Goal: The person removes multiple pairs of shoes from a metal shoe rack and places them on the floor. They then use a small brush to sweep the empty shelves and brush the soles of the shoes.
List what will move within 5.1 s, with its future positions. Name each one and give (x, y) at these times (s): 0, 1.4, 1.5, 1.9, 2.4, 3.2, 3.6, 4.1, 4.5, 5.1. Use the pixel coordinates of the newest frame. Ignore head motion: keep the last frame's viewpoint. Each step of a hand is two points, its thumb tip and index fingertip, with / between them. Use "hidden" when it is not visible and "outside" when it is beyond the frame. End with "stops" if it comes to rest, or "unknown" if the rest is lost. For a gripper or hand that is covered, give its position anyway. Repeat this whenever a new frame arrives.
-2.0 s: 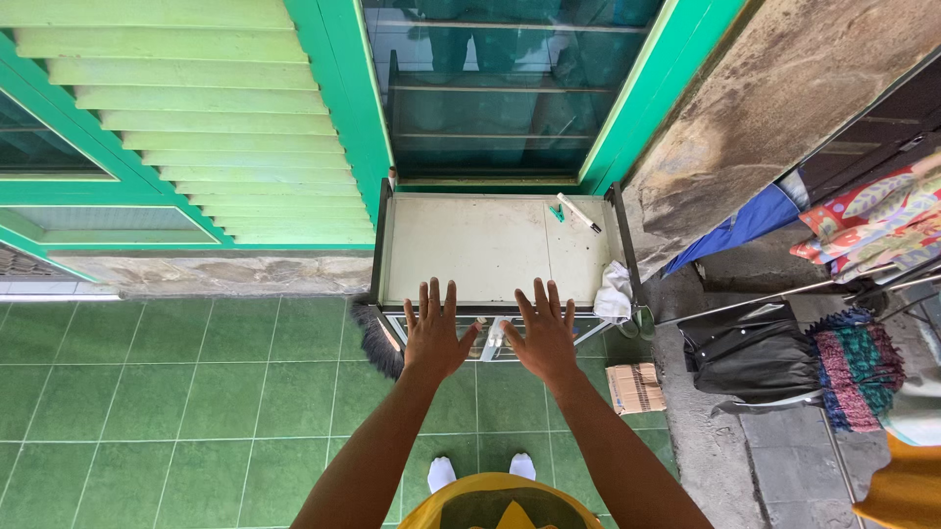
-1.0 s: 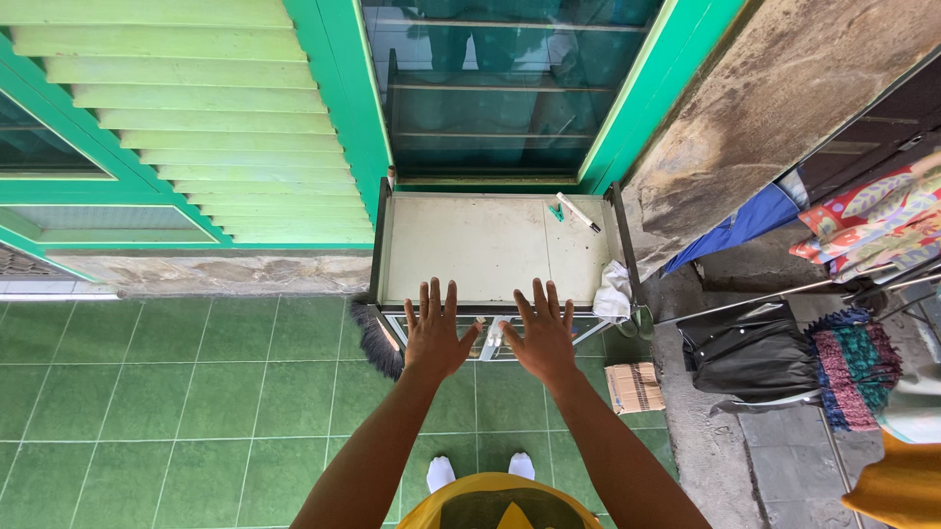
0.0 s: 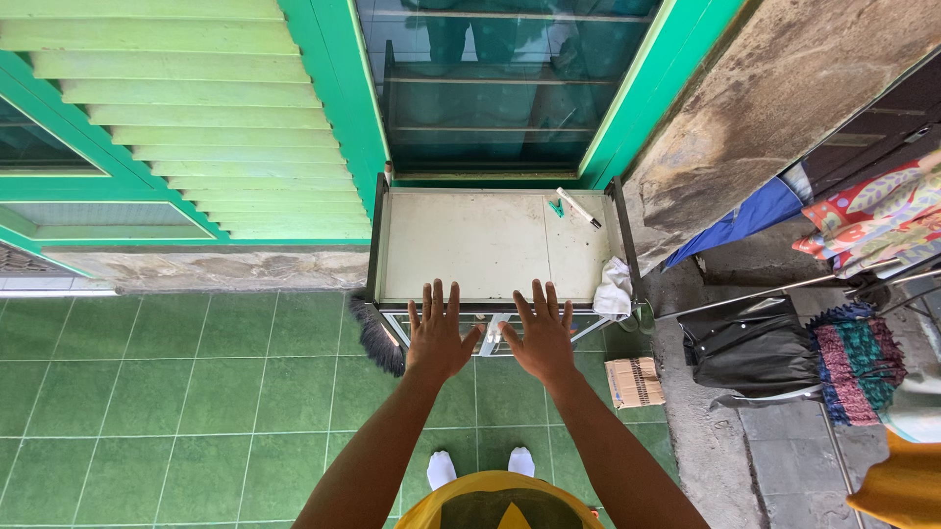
aluminium-framed glass cabinet door: hidden (423, 314) (423, 314) (423, 314) (417, 311) (413, 301) (406, 311) (371, 334) (355, 331) (342, 369)
aluminium-framed glass cabinet door: hidden (548, 313) (548, 313) (548, 313) (551, 318) (536, 316) (542, 329) (556, 356) (574, 354) (590, 366)
left hand: (481, 328)/(452, 284) (480, 328)/(473, 306) (479, 330)/(472, 308) (479, 338)/(477, 330) (482, 342)/(473, 338) (474, 342)/(462, 344) (457, 366)/(442, 370) (404, 394)/(384, 398) (372, 390)/(356, 393) (327, 413)/(302, 406)
right hand: (498, 325)/(517, 295) (492, 333)/(502, 312) (492, 333)/(502, 313) (490, 338)/(495, 333) (482, 333)/(491, 339) (486, 335)/(497, 343) (499, 356)/(505, 358) (544, 391)/(548, 382) (579, 397)/(590, 396) (659, 422)/(659, 420)

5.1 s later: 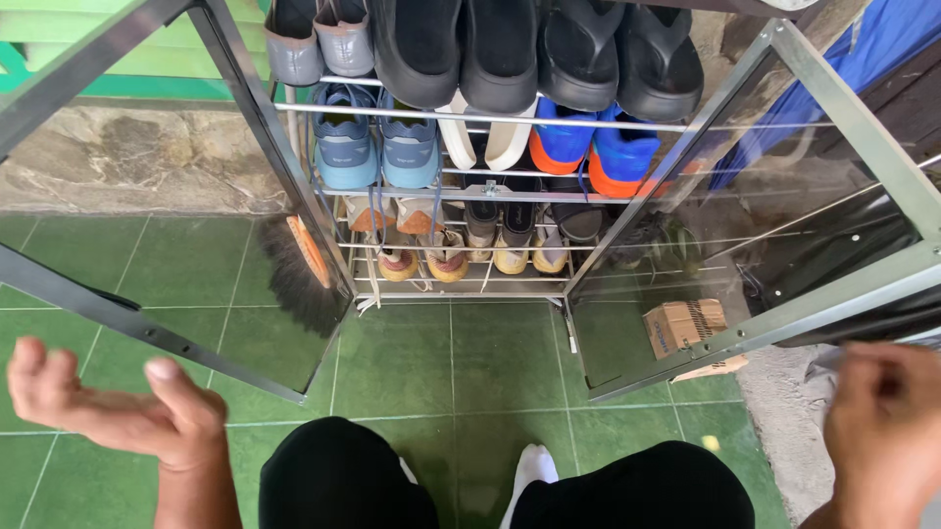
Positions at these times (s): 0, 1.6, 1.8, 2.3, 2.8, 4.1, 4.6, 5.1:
pair of black flip-flops: (617, 62) (561, 119) (563, 146) (525, 351) (507, 388) (521, 375) stops
black thick-soled sandal: (419, 50) (419, 50) (419, 50) (419, 50) (419, 50) (415, 59) (413, 89) (336, 233)
black thick-soled sandal: (500, 53) (500, 53) (500, 53) (500, 53) (500, 53) (483, 67) (488, 106) (436, 278)
left hand: (163, 356)/(98, 338) (465, 160)/(449, 96) (463, 162)/(447, 96) (435, 187)/(419, 124) (443, 186)/(421, 114) (437, 90)/(395, 41) (438, 124)/(401, 93) (336, 333)/(312, 330)
right hand: (852, 360)/(843, 358) (608, 76)/(607, 73) (609, 123)/(607, 120) (562, 360)/(565, 349) (498, 403)/(507, 389) (460, 113)/(496, 45) (468, 169)/(508, 96) (422, 383)/(460, 318)

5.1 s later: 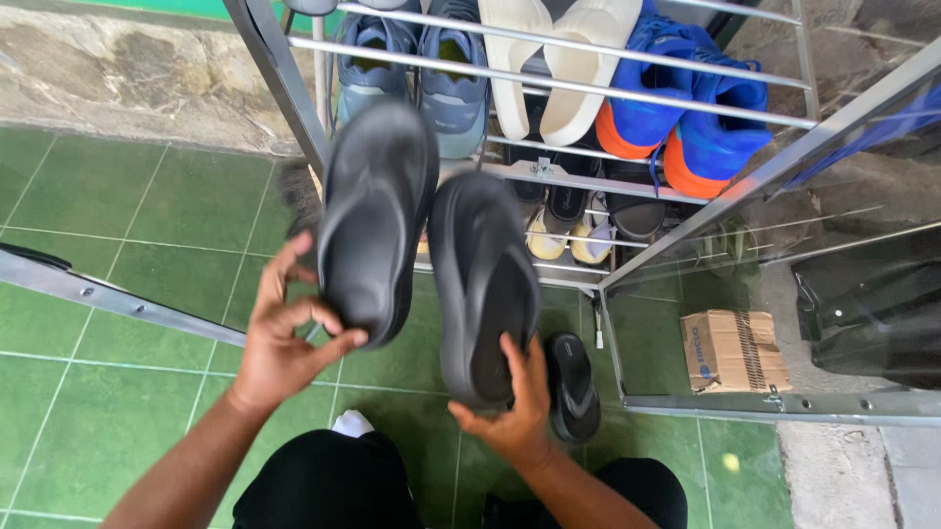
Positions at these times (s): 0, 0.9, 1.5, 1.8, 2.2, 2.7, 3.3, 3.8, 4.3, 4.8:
black thick-soled sandal: (375, 220) (395, 392) stops
black thick-soled sandal: (485, 287) (470, 399) stops
grey flat shoe with bow: (340, 23) (340, 23) (374, 60) (395, 82) (426, 116) (471, 323) (445, 347) (434, 377) stops
grey flat shoe with bow: (398, 8) (398, 8) outside outside (534, 119) (511, 311) (506, 354) (503, 391) stops
grey-blue sneaker: (373, 66) (373, 66) (373, 66) (373, 66) (373, 66) (373, 66) (373, 66) (373, 66) (364, 89) (340, 159)
grey-blue sneaker: (453, 81) (453, 81) (453, 81) (453, 81) (453, 81) (453, 81) (453, 81) (453, 81) (458, 79) (453, 174)
left hand: (362, 339)/(335, 333) (418, 318)/(411, 271) outside (373, 12)/outside (472, 201)/(459, 190) (474, 370)/(472, 348) (454, 386)/(450, 386) (463, 197)/(450, 194) (393, 155)/(376, 101) (389, 220)/(374, 181)
right hand: (453, 404)/(508, 337) (451, 342)/(472, 303) (411, 17)/outside (410, 21)/outside (509, 220)/(545, 194) (507, 388)/(516, 370) (504, 414)/(506, 395) (499, 246)/(500, 236) (446, 146)/(473, 95) (451, 236)/(477, 197)

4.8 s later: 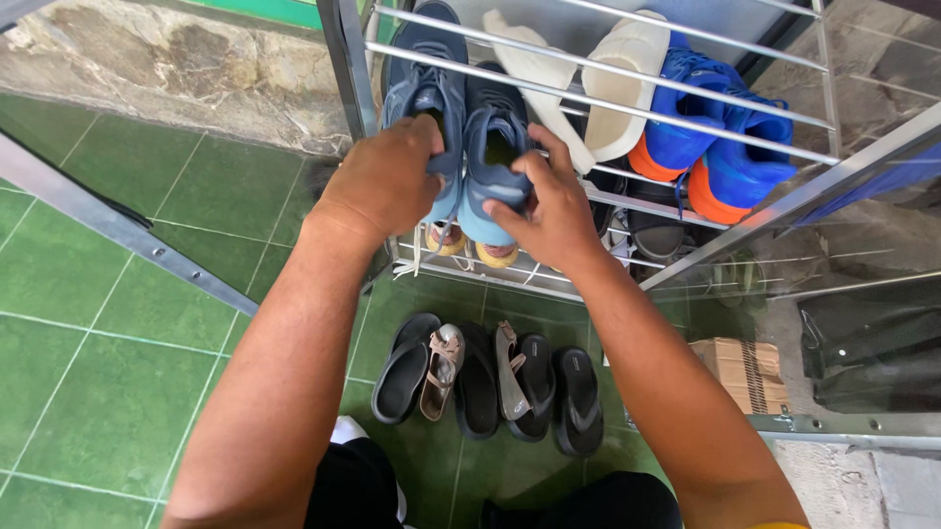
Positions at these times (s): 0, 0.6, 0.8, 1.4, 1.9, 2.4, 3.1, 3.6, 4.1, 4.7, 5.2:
grey-blue sneaker: (423, 103) (402, 250) (376, 303) (359, 335) (353, 331) (337, 337) (355, 325) stops
grey-blue sneaker: (496, 150) (470, 292) (434, 330) (411, 340) (409, 326) (400, 321) stops
cream slide sandal: (538, 81) (538, 81) (538, 81) (538, 81) (538, 81) (538, 81) (516, 101) (519, 96) (490, 100) (535, 145) (547, 273)
cream slide sandal: (623, 84) (623, 84) (623, 84) (623, 84) (623, 84) (623, 84) (631, 47) (577, 32) (580, 106) (635, 150) (606, 309)
left hand: (437, 182)/(429, 145) (408, 349)/(394, 317) (380, 363)/(368, 335) (353, 391)/(347, 372) (333, 400)/(335, 387) (339, 388)/(332, 375) (530, 155)/(518, 103) (511, 160)/(489, 94) (492, 161)/(473, 104) (499, 176)/(503, 164) (541, 342)/(549, 327)
right hand: (489, 204)/(516, 170) (461, 373)/(489, 340) (425, 393)/(446, 358) (391, 400)/(401, 368) (393, 410)/(384, 382) (428, 374)/(424, 341) (574, 109)/(577, 87) (569, 81)/(573, 59) (522, 128)/(519, 108) (559, 173)/(566, 133) (544, 342)/(564, 300)

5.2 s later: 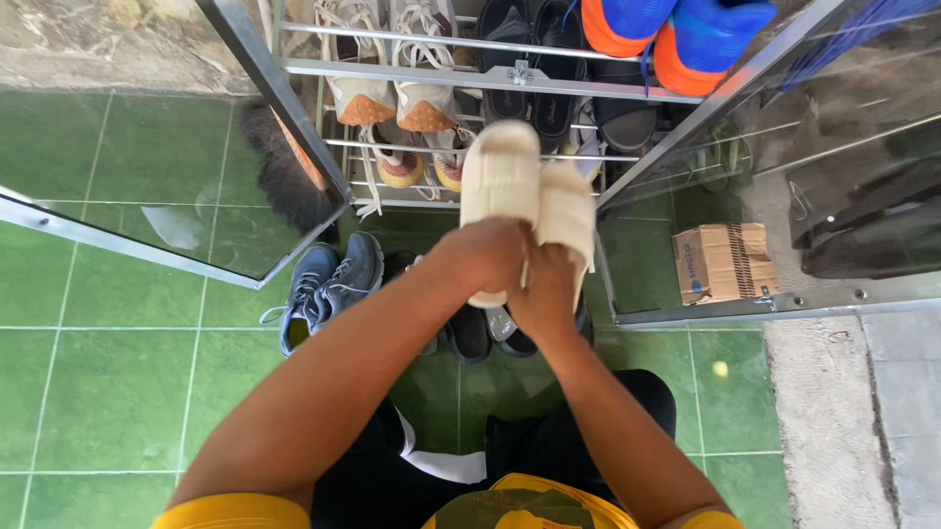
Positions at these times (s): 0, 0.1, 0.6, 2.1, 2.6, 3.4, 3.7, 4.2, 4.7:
cream slide sandal: (498, 198) (488, 233) (471, 295) (474, 308) stops
cream slide sandal: (565, 228) (545, 255) (524, 299) (540, 318) stops
blue and orange sneaker: (625, 23) (625, 23) (625, 23) outside outside (604, 28) (569, 110) (503, 222) (366, 264)
blue and orange sneaker: (706, 44) (706, 44) (706, 44) outside outside (712, 50) (677, 127) (583, 237) (441, 284)
left hand: (507, 273)/(514, 255) (498, 293)/(504, 272) (492, 331)/(485, 294) (613, 82)/outside (627, 22)/outside (610, 89)/(583, 52) (550, 214)/(523, 181) (488, 310)/(474, 286) (350, 326)/(323, 312)
right hand: (511, 272)/(524, 224) (501, 291)/(511, 247) (508, 326)/(500, 299) (682, 60)/outside (649, 49)/outside (676, 130)/(730, 115) (637, 235)/(679, 229) (560, 319)/(589, 316) (437, 346)/(460, 337)

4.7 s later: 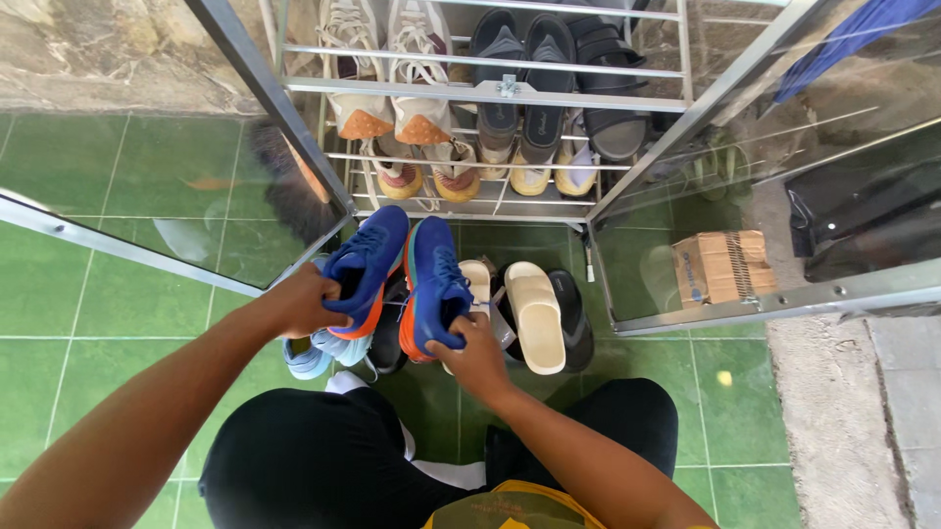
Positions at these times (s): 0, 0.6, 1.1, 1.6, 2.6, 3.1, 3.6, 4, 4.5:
blue and orange sneaker: (363, 269) (364, 305) (362, 310) stops
blue and orange sneaker: (434, 287) (413, 305) (413, 303) (414, 313) stops
pair of beige and maroon sneakers: (387, 71) (387, 71) (387, 71) (387, 71) (400, 92) (409, 125) (440, 197) (513, 284) (497, 336)
left hand: (348, 328)/(322, 314) (363, 348)/(361, 341) (379, 315)/(370, 302) (410, 176)/(397, 146) (390, 150)/(378, 125) (408, 212)/(411, 179) (370, 196)/(369, 192) (416, 233)/(406, 214) (438, 254)/(425, 218)
right hand: (431, 347)/(453, 339) (413, 383)/(414, 345) (416, 379)/(413, 351) (444, 350)/(436, 349) (426, 148)/(437, 122) (412, 165)/(438, 158) (462, 230)/(474, 218) (535, 307)/(540, 297) (507, 379)/(514, 369)

